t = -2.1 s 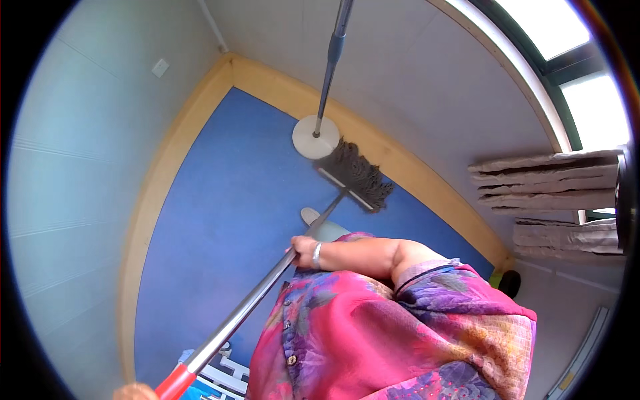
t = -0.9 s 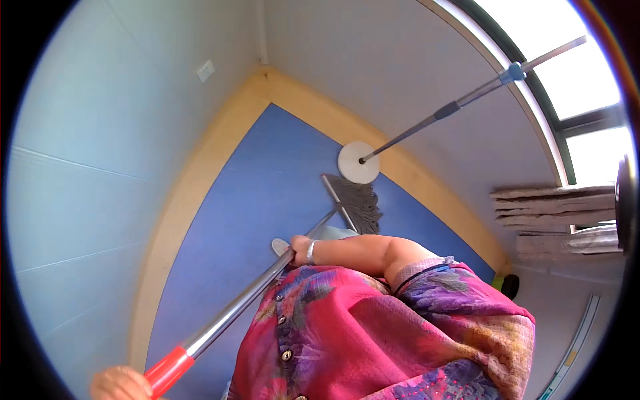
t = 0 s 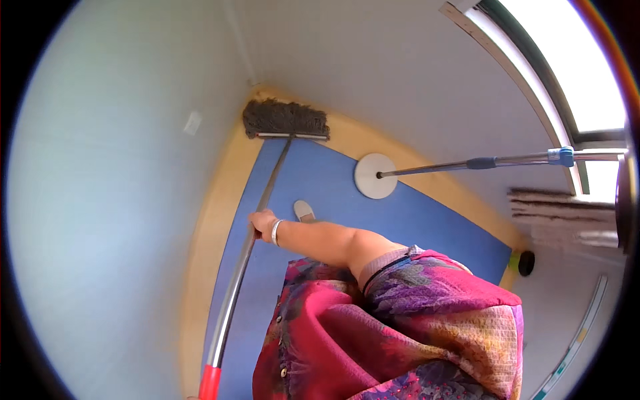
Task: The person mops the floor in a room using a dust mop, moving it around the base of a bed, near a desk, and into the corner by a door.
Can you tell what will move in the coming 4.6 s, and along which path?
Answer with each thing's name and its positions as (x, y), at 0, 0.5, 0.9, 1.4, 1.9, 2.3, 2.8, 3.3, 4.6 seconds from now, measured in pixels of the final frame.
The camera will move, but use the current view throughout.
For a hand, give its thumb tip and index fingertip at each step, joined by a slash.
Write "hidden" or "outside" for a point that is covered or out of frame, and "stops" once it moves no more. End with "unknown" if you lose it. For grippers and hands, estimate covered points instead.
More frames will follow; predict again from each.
gray dust mop with metal pole and red grip: (266, 195) (312, 196) (306, 201) (242, 189) (311, 203) (358, 208) (351, 166) (343, 152) (359, 255)
left hand: outside (156, 376)/(160, 371) (159, 386)/(153, 383) unknown
right hand: (249, 216)/(251, 219) (288, 214)/(290, 214) (282, 239)/(281, 238) (217, 236)/(219, 237) (268, 218)/(269, 221) (331, 209)/(331, 212) (312, 169)/(314, 170) (293, 151)/(291, 152) (334, 240)/(332, 238)

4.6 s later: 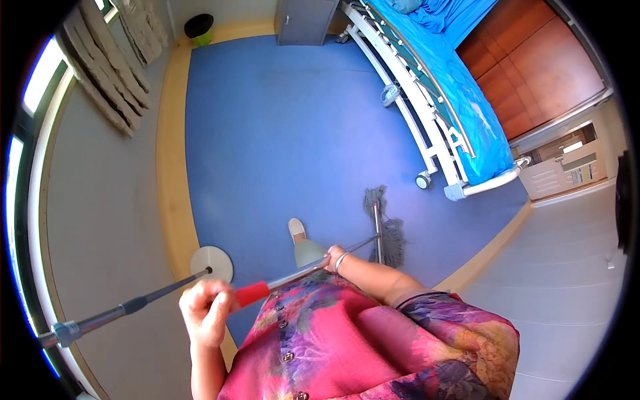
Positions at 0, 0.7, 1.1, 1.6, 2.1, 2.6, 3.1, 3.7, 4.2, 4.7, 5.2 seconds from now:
gray dust mop with metal pole and red grip: (346, 251) (226, 188) (285, 144) (362, 147) (335, 126) (268, 70) (310, 58) (343, 66) (266, 71) (243, 53) (296, 40)
left hand: (222, 292)/(227, 295) outside (116, 262)/(116, 249) (299, 139)/(298, 131) (229, 90)/(235, 81) (222, 56)/(216, 57) (286, 21)/(280, 24) (298, 59)/(298, 54) (217, 80)/(216, 72) (209, 28)/(203, 34) outside
right hand: (327, 249)/(325, 250) (202, 227)/(203, 229) (251, 176)/(251, 179) (344, 161)/(343, 165) (308, 154)/(308, 155) (231, 105)/(231, 108) (277, 85)/(276, 88) (326, 85)/(324, 88) (244, 95)/(242, 100) (212, 90)/(214, 94) (267, 60)/(266, 62)

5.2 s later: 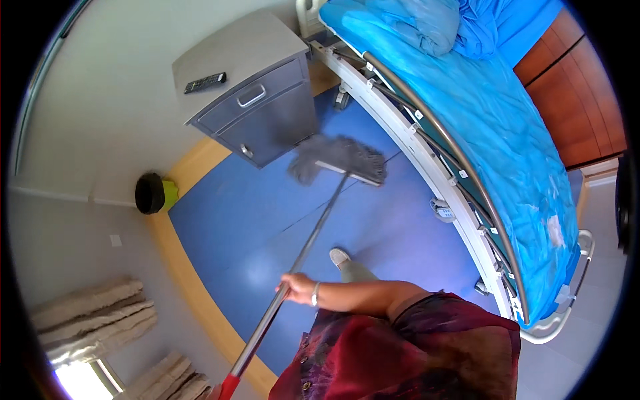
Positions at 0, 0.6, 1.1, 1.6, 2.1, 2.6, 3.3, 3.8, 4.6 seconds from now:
gray dust mop with metal pole and red grip: (302, 259) (347, 208) (269, 270) (261, 270) (280, 207) (278, 139) (299, 232) (252, 302) (316, 319)
left hand: outside/(220, 385) (276, 320)/(273, 299) (202, 389)/(194, 375) (183, 387)/(170, 375) (169, 356)/(153, 344) (189, 319)/(166, 299) (195, 362)/(184, 350) outside outside
right hand: (281, 277)/(282, 279) (336, 215)/(336, 217) (266, 279)/(265, 280) (251, 282)/(253, 283) (256, 228)/(260, 229) (257, 161)/(258, 163) (281, 238)/(281, 240) (246, 307)/(246, 307) (279, 319)/(281, 320)

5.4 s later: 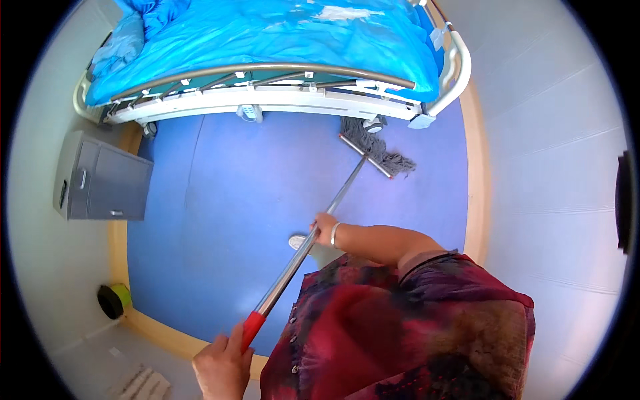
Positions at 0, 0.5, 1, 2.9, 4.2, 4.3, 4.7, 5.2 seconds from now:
gray dust mop with metal pole and red grip: (332, 207) (289, 313) (330, 286) (393, 204) (481, 150) (479, 147) (452, 141) (444, 90)
left hand: (254, 358)/(243, 334) outside outside unknown
right hand: (314, 218)/(313, 221) (272, 331)/(271, 331) (299, 308)/(302, 310) (384, 217)/(384, 217) (447, 166)/(442, 169) (444, 164)/(441, 167) (405, 177)/(406, 180) (418, 120)/(419, 124)

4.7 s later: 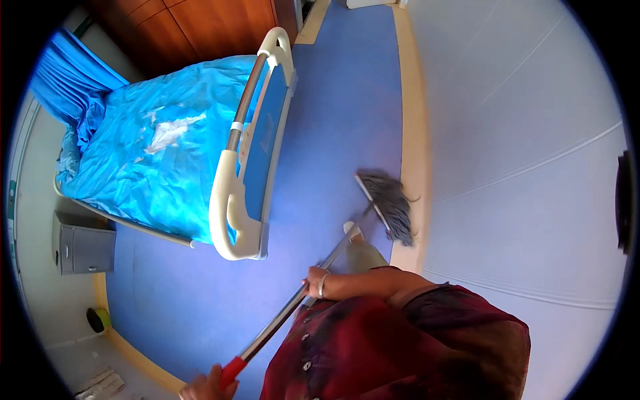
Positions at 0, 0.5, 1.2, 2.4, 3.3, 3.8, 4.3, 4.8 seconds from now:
gray dust mop with metal pole and red grip: (328, 261) (292, 204) (394, 135) (308, 82) (394, 42) (344, 40) (312, 46) (338, 14)
left hand: (233, 384)/(220, 371) (283, 369)/(265, 370) (295, 150)/(301, 123) (313, 72)/(284, 68) (352, 15)/(350, 7) (311, 16)/(300, 8) outside (327, 0)/outside
right hand: (300, 278)/(303, 280) (271, 240)/(274, 243) (367, 159)/(363, 162) (284, 123)/(284, 126) (382, 73)/(381, 74) (332, 74)/(333, 75) (295, 87)/(295, 89) (323, 39)/(323, 40)

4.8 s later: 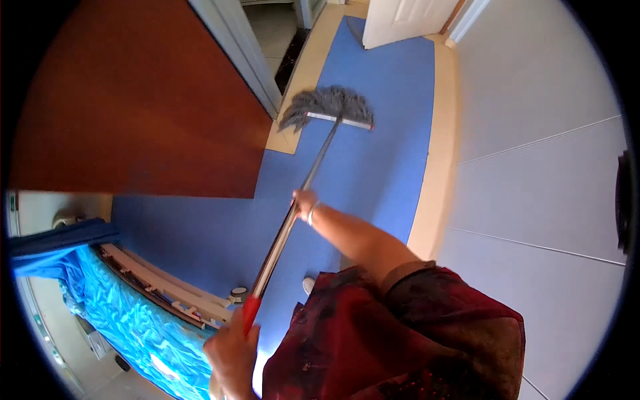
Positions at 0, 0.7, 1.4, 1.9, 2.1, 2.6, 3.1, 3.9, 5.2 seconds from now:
gray dust mop with metal pole and red grip: (307, 184) (340, 204) (368, 185) (404, 82) (411, 72) (389, 87) outside outside (89, 90)
left hand: (255, 330)/(237, 320) (220, 326)/(215, 303) (228, 281)/(222, 259) (385, 116)/(379, 116) (388, 106)/(382, 100) (300, 102)/(291, 101) outside outside unknown
right hand: (290, 195)/(290, 197) (308, 218)/(310, 223) (329, 200)/(331, 204) (379, 97)/(383, 102) (386, 85)/(387, 91) (352, 101)/(351, 108) outside (347, 24)/(346, 25) (169, 86)/(175, 88)

